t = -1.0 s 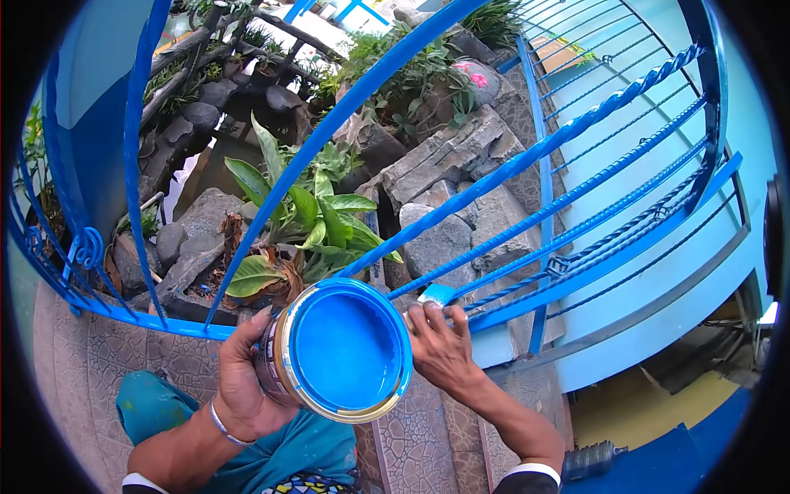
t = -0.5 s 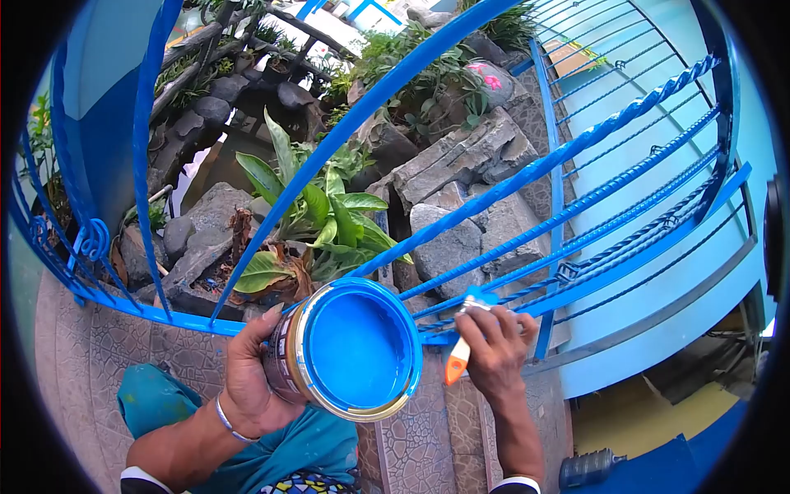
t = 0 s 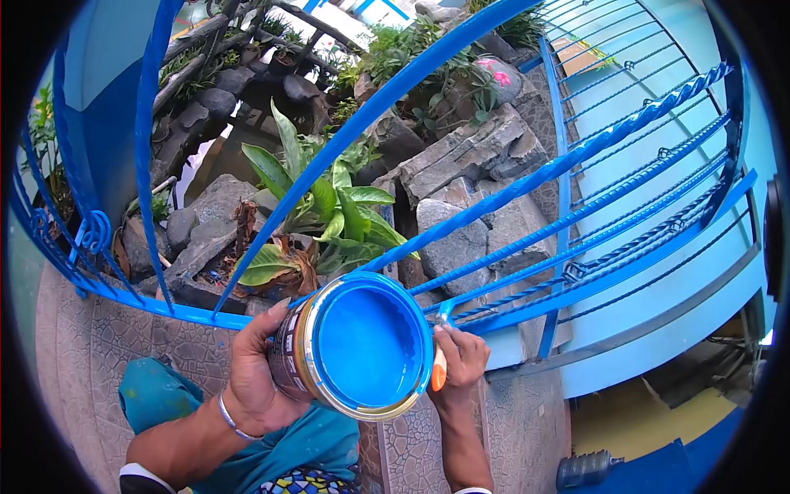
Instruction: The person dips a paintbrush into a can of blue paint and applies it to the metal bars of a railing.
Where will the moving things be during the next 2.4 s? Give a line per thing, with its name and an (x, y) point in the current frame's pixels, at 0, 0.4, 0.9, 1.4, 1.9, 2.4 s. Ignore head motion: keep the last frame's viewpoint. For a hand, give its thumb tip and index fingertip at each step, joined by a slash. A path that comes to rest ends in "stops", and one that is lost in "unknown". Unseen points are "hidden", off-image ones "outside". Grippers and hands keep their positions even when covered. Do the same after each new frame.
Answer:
paintbrush with orange-tipped handle: (441, 348) (517, 343) (442, 360) (432, 333) (429, 321) hidden
right hand: (436, 340)/(441, 327) (509, 323)/(521, 319) (430, 345)/(443, 342) (399, 355)/(401, 350) (397, 349)/(394, 338) (373, 346)/(375, 342)

